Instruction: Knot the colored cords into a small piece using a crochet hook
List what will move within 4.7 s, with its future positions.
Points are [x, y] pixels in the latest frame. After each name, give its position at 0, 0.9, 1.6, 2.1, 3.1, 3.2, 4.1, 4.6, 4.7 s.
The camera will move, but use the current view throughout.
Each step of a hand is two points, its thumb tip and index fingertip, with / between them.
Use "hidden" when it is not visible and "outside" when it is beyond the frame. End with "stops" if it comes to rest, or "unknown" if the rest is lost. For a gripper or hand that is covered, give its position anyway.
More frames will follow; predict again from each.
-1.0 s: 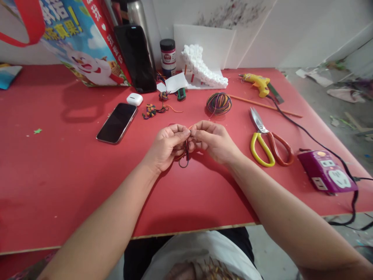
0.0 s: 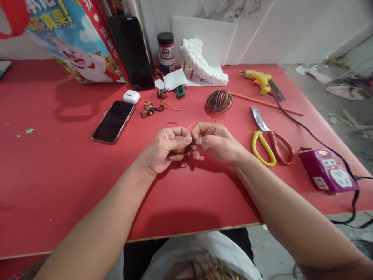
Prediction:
multicolored cord with small knotted piece: [189, 148] [189, 147] [188, 142] [189, 146] [186, 141] [186, 141] [187, 137] stops
left hand: [200, 138]/[191, 143] [198, 137]/[189, 139] [197, 131]/[185, 133] [201, 136]/[190, 138] [187, 127]/[182, 128] [189, 128]/[183, 128] [194, 123]/[184, 133] [189, 119]/[178, 130] [190, 120]/[180, 130]
right hand: [194, 145]/[196, 142] [187, 140]/[192, 140] [190, 135]/[194, 134] [193, 142]/[195, 139] [192, 127]/[192, 127] [186, 131]/[190, 132] [186, 126]/[190, 133] [187, 126]/[189, 136] [186, 128]/[189, 139]

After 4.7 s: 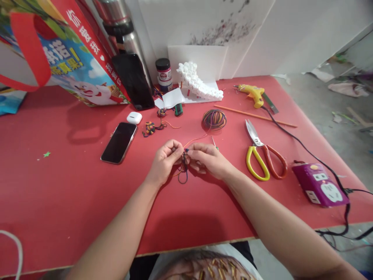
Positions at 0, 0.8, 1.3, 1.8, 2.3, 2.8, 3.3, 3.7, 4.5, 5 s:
multicolored cord with small knotted piece: [185, 159] [185, 163] [188, 165] [187, 167] [187, 165] [187, 167] [187, 168] [188, 160] [190, 158] [189, 164]
left hand: [188, 146]/[180, 152] [186, 148]/[182, 146] [192, 154]/[187, 151] [188, 152]/[181, 148] [186, 152]/[179, 150] [188, 156]/[183, 172] [191, 155]/[186, 168] [188, 146]/[179, 164] [186, 152]/[182, 164] [188, 155]/[184, 166]
right hand: [185, 152]/[189, 160] [185, 158]/[188, 159] [189, 158]/[188, 162] [181, 159]/[186, 167] [182, 157]/[188, 166] [185, 158]/[191, 166] [183, 162]/[193, 171] [190, 147]/[192, 154] [202, 140]/[204, 146] [188, 158]/[193, 163]

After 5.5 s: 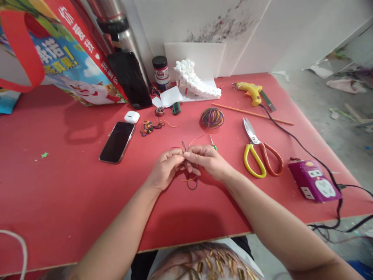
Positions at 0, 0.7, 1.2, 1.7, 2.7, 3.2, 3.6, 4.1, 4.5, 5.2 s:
multicolored cord with small knotted piece: [187, 166] [186, 167] [187, 169] [187, 169] [187, 166] [189, 168] [188, 163] [188, 162] [187, 162] [180, 161]
left hand: [188, 157]/[186, 166] [184, 142]/[184, 156] [183, 143]/[183, 159] [183, 143]/[184, 161] [186, 151]/[185, 160] [191, 154]/[186, 168] [182, 149]/[176, 160] [183, 153]/[185, 158] [183, 149]/[182, 163] [177, 140]/[179, 158]
right hand: [183, 153]/[189, 166] [181, 151]/[186, 164] [181, 151]/[186, 164] [182, 152]/[186, 166] [185, 153]/[195, 165] [185, 153]/[192, 165] [185, 150]/[195, 161] [183, 150]/[194, 162] [184, 148]/[195, 160] [178, 162]/[186, 171]

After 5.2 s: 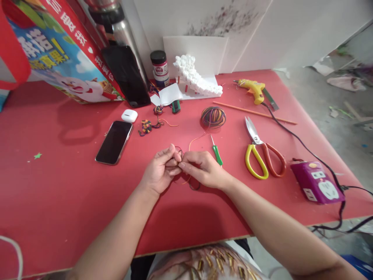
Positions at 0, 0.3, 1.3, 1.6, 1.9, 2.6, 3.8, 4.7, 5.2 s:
multicolored cord with small knotted piece: [181, 163] [161, 155] [183, 170] [180, 163] [177, 163] [177, 164] [191, 156] [191, 159] [183, 166]
left hand: [177, 141]/[179, 161] [152, 132]/[152, 149] [179, 146]/[181, 165] [171, 139]/[172, 162] [163, 136]/[165, 161] [156, 135]/[160, 160] [184, 158]/[180, 176] [181, 150]/[183, 165] [186, 150]/[188, 150]
right hand: [178, 164]/[187, 174] [180, 163]/[184, 177] [178, 164]/[183, 171] [177, 164]/[182, 177] [174, 170]/[177, 182] [176, 171]/[182, 184] [200, 136]/[200, 141] [203, 134]/[204, 139] [182, 159]/[183, 163]

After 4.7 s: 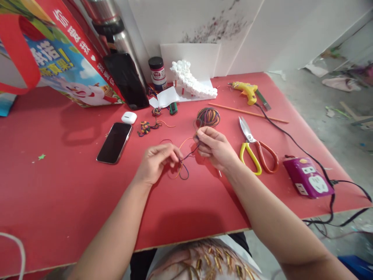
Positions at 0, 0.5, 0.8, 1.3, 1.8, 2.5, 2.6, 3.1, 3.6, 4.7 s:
multicolored cord with small knotted piece: [186, 156] [179, 163] [182, 164] [181, 163] [180, 157] [178, 155] [176, 153] [175, 154] [182, 154] [182, 157]
left hand: [177, 147]/[179, 162] [182, 147]/[185, 148] [189, 158]/[184, 158] [187, 155]/[182, 151] [183, 151]/[177, 149] [179, 149]/[173, 148] [177, 146]/[170, 146] [174, 146]/[170, 146] [182, 150]/[180, 152] [186, 149]/[178, 152]
right hand: [197, 132]/[199, 137] [178, 156]/[180, 160] [181, 153]/[184, 156] [179, 150]/[185, 157] [185, 147]/[185, 146] [184, 150]/[185, 149] [184, 152]/[184, 152] [180, 164]/[180, 170] [181, 151]/[184, 152] [182, 151]/[185, 150]

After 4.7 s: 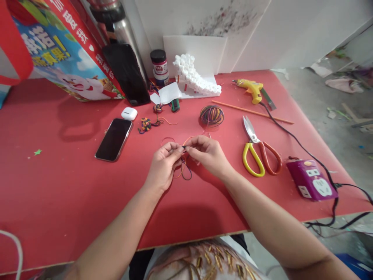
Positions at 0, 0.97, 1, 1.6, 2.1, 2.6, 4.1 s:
right hand: [184, 150]/[186, 149] [181, 156]/[185, 156] [181, 156]/[185, 156] [181, 151]/[185, 153] [181, 153]/[186, 152] [183, 158]/[186, 156] [182, 152]/[184, 151]

